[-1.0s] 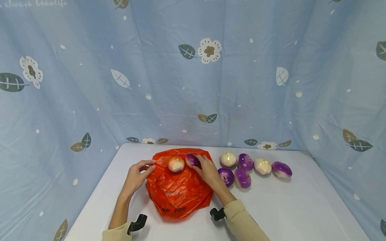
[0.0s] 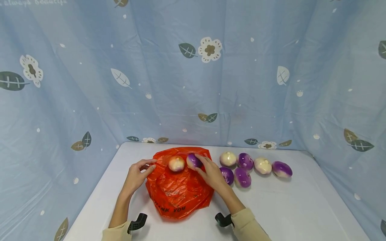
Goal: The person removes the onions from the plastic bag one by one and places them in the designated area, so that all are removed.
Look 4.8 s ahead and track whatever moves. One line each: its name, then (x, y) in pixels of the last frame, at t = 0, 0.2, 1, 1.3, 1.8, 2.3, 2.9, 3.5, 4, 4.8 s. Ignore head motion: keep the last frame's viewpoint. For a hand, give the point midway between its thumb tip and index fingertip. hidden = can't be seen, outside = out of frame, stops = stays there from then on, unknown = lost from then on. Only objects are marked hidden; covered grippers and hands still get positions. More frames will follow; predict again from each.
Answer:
purple and white onion: (194, 161) (195, 162) (202, 164) (206, 165) (216, 165) (232, 164) (251, 166) (261, 172) (262, 175) (260, 179)
right hand: (194, 162) (195, 163) (203, 167) (207, 168) (218, 168) (236, 168) (256, 171) (266, 176) (266, 178) (263, 181)

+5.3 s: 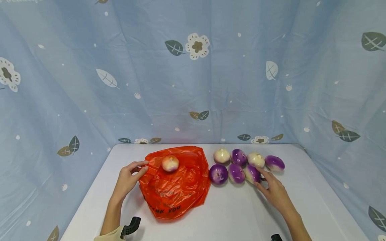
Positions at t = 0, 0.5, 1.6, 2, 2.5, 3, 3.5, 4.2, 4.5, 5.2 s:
right hand: (256, 177) (256, 178) (244, 167) (221, 169) (203, 172) (194, 175) (185, 173) (181, 170) (177, 169) (172, 164)

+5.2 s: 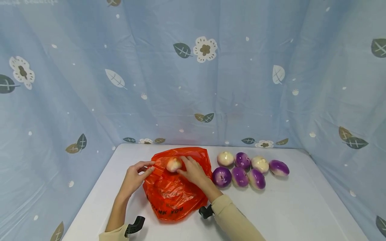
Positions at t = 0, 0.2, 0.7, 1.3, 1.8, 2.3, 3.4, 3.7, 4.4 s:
cream white onion: (174, 165) (174, 165) (175, 164) (174, 165) (176, 166) (179, 169) (206, 168) (219, 167) (255, 165)
right hand: (176, 165) (175, 165) (173, 165) (174, 166) (176, 167) (179, 171) (209, 172) (222, 171) (259, 170)

